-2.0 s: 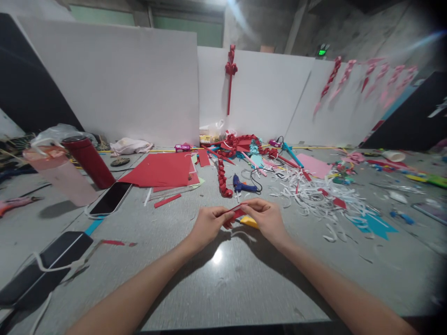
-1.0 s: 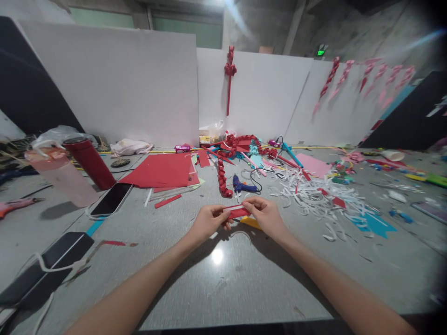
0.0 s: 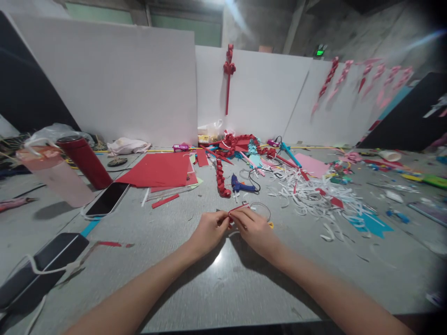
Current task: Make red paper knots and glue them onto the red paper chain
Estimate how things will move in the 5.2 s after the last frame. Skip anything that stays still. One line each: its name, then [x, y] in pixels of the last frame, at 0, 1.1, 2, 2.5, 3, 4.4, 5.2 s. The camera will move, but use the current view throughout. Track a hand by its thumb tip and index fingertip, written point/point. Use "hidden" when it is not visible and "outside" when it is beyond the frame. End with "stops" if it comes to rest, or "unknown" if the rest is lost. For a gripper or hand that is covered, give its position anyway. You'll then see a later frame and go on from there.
red paper strip: [230, 217] [230, 217] [232, 214] [226, 204] [222, 203] [225, 205] [225, 206]
left hand: [230, 219]/[235, 225] [230, 220]/[235, 226] [229, 214]/[232, 218] [229, 205]/[227, 207] [235, 211]/[234, 218] [233, 219]/[231, 227] [232, 221]/[231, 228]
right hand: [235, 220]/[227, 216] [233, 219]/[229, 219] [238, 212]/[233, 210] [236, 210]/[236, 221] [234, 211]/[233, 219] [235, 220]/[229, 221] [234, 222]/[229, 224]

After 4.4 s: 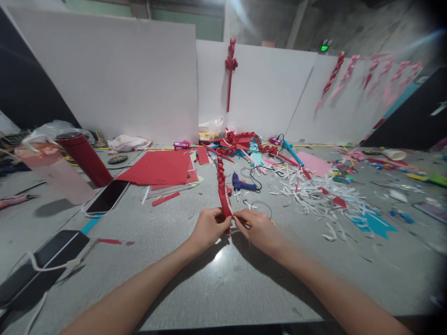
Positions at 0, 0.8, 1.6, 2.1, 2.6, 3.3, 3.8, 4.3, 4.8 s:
white tape backing strip: [228, 201] [229, 202] [230, 203] [228, 202] [229, 202] [230, 204] [231, 205] [236, 203] [287, 189]
left hand: [234, 218]/[232, 226] [233, 219]/[232, 227] [231, 220]/[231, 227] [232, 219]/[232, 227] [232, 221]/[232, 227] [233, 220]/[233, 227] [235, 220]/[233, 228] [234, 222]/[232, 225] [225, 214]/[222, 219]
right hand: [236, 219]/[230, 219] [235, 221]/[230, 223] [236, 222]/[231, 223] [237, 221]/[232, 221] [237, 222]/[232, 222] [236, 221]/[232, 223] [236, 221]/[235, 226] [245, 212]/[243, 217] [294, 190]/[290, 192]

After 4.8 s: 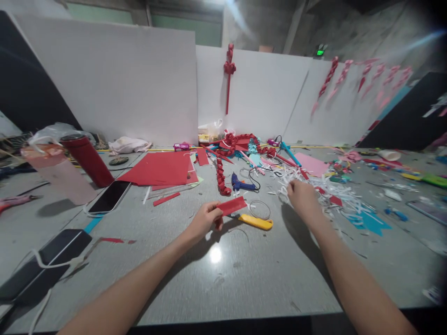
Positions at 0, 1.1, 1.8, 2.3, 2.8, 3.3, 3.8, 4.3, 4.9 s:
red paper strip: [232, 206] [232, 214] [231, 214] [232, 213] [233, 213] [234, 216] [237, 220] [232, 216] [234, 202]
left hand: [224, 213]/[222, 217] [232, 222]/[232, 208] [228, 218]/[231, 213] [229, 214]/[231, 213] [229, 214]/[231, 214] [230, 215]/[231, 220] [230, 222]/[232, 228] [229, 217]/[228, 227] [224, 195]/[231, 185]
right hand: [291, 189]/[288, 191] [235, 222]/[231, 209] [236, 223]/[231, 212] [239, 214]/[234, 213] [239, 212]/[236, 215] [237, 217]/[235, 220] [235, 222]/[234, 225] [243, 218]/[244, 224] [244, 208]/[242, 211]

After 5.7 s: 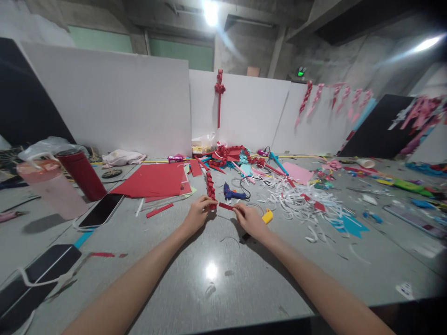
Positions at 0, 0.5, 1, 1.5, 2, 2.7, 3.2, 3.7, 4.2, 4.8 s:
red paper strip: [226, 207] [220, 205] [212, 200] [213, 200] [213, 202] [214, 202] [211, 198] stops
blue hot glue gun: [233, 194] [233, 194] [233, 194] [233, 194] [233, 194] [233, 194] [231, 193] [236, 186] [240, 185] [230, 194]
left hand: [212, 207]/[219, 205] [210, 203]/[211, 199] [212, 200]/[212, 195] [211, 198]/[209, 200] [213, 203]/[215, 199] [217, 208]/[218, 199] [213, 202]/[208, 192] [212, 201]/[211, 202] [210, 198]/[209, 203] [212, 200]/[212, 206]
right hand: [233, 210]/[231, 213] [227, 207]/[225, 212] [217, 201]/[215, 199] [216, 210]/[210, 209] [214, 202]/[214, 209] [217, 201]/[219, 211] [239, 198]/[234, 189] [240, 198]/[237, 187] [237, 191]/[236, 193] [229, 200]/[230, 205]

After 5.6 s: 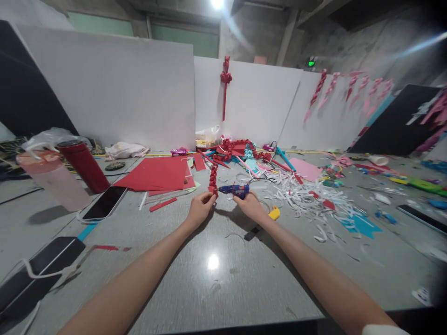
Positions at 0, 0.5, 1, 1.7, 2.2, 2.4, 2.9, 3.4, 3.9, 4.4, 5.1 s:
left hand: [217, 196]/[217, 202] [217, 196]/[217, 202] [217, 196]/[216, 203] [217, 196]/[216, 202] [219, 198]/[222, 200] [219, 197]/[220, 197] [217, 193]/[217, 193] [217, 198]/[220, 193] [217, 199]/[222, 195] [216, 200]/[222, 196] [221, 194]/[217, 195]
right hand: [235, 196]/[238, 202] [234, 196]/[240, 202] [236, 195]/[241, 202] [247, 200]/[243, 186] [222, 195]/[220, 197] [223, 194]/[221, 196] [221, 196]/[220, 200] stops

